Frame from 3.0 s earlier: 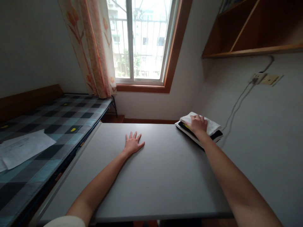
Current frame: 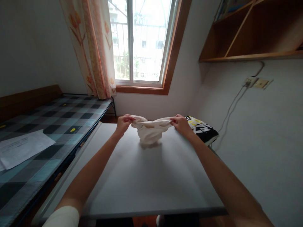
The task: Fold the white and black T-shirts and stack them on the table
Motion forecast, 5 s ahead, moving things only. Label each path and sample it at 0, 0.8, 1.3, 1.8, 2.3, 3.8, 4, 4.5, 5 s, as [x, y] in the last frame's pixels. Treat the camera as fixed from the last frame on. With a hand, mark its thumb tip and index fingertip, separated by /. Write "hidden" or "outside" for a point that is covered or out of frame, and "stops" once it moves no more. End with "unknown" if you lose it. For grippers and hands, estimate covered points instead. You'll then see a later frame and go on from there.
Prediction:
white T-shirt: [151, 130] [150, 147] [130, 138] [104, 139] [88, 148] stops
black T-shirt with yellow and white print: [201, 129] [201, 129] [201, 129] [197, 128] [169, 123] [149, 143] [143, 145] [142, 147] [163, 139]
left hand: [133, 120]/[134, 119] [146, 143]/[148, 127] [125, 115]/[126, 111] [110, 142]/[110, 133] [123, 137]/[122, 132] [104, 126]/[104, 123] [106, 131]/[106, 129] [138, 151]/[142, 143] [128, 131]/[130, 131]
right hand: [172, 121]/[170, 120] [162, 115]/[162, 117] [168, 118]/[167, 117] [191, 131]/[193, 126] [171, 128]/[171, 125] [186, 143]/[181, 136] [170, 148]/[162, 138] [145, 135]/[146, 131] [194, 116]/[190, 116]

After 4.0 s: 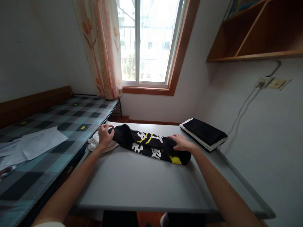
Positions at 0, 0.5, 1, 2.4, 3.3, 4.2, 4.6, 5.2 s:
black T-shirt with yellow and white print: [149, 144] [148, 145] [169, 138] [117, 142] [113, 141] stops
plain black T-shirt: [205, 132] [205, 132] [205, 132] [201, 127] [158, 147] [169, 165] [167, 164] [157, 147]
left hand: [113, 129]/[114, 127] [144, 149]/[148, 142] [134, 130]/[136, 130] [120, 142]/[120, 131] [146, 154]/[151, 146] [143, 135]/[145, 133] [157, 152]/[163, 144] [125, 135]/[129, 137]
right hand: [175, 148]/[168, 138] [151, 134]/[151, 131] [200, 116]/[196, 117] [202, 129]/[201, 126] [176, 142]/[174, 136] [166, 150]/[166, 151] [163, 151]/[162, 148] [187, 140]/[187, 142]

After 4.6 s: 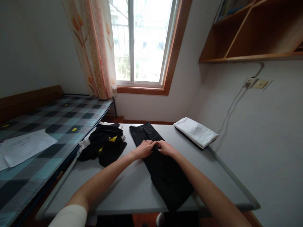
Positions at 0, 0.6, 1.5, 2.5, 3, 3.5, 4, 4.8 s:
plain black T-shirt: [161, 164] [151, 147] [157, 135] [135, 135] [114, 143] [116, 145] [107, 142] [107, 142]
white T-shirt: [196, 132] [196, 132] [196, 132] [196, 132] [174, 128] [163, 126] [156, 125] [157, 141]
left hand: [152, 152]/[158, 144] [119, 136]/[124, 138] [131, 131]/[136, 126] [136, 111]/[140, 101] [118, 135]/[118, 124] [120, 130]/[120, 128] [144, 141]/[146, 129] [150, 162]/[154, 159]
right hand: [158, 150]/[157, 148] [181, 138]/[181, 141] [173, 117]/[171, 118] [164, 107]/[161, 107] unknown

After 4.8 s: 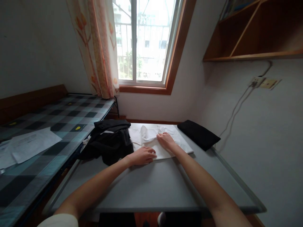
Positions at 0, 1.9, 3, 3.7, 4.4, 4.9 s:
white T-shirt: [160, 141] [170, 140] [120, 136] [115, 134] stops
black T-shirt with pink lettering: [199, 134] [199, 134] [199, 131] [168, 130] [172, 141] [167, 151]
left hand: [152, 161]/[156, 158] [139, 124]/[139, 116] [121, 131]/[118, 122] [154, 147]/[155, 143] [146, 139]/[147, 140] [157, 151]/[167, 145]
right hand: [159, 139]/[158, 140] [193, 109]/[193, 111] [199, 141]/[199, 139] [186, 125]/[186, 126] [178, 141]/[177, 140] [179, 129]/[179, 131]

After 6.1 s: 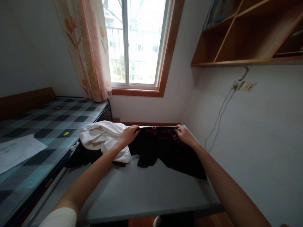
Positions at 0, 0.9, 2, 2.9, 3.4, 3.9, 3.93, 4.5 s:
black T-shirt with pink lettering: [165, 148] [126, 130] [98, 146] stops
left hand: [141, 131]/[141, 132] [125, 98]/[122, 93] [135, 133]/[135, 127] [153, 151]/[151, 142] [153, 151]/[151, 142] unknown
right hand: [173, 129]/[174, 130] [172, 108]/[168, 108] [172, 140]/[171, 141] [165, 144]/[169, 139] unknown

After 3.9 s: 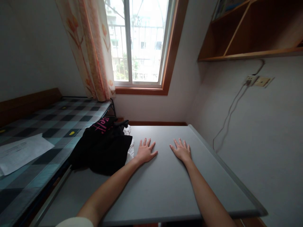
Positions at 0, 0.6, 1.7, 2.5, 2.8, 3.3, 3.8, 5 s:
black T-shirt with pink lettering: [102, 148] [102, 148] [145, 148] [169, 153] [170, 153] [169, 155] [165, 155] [166, 154]

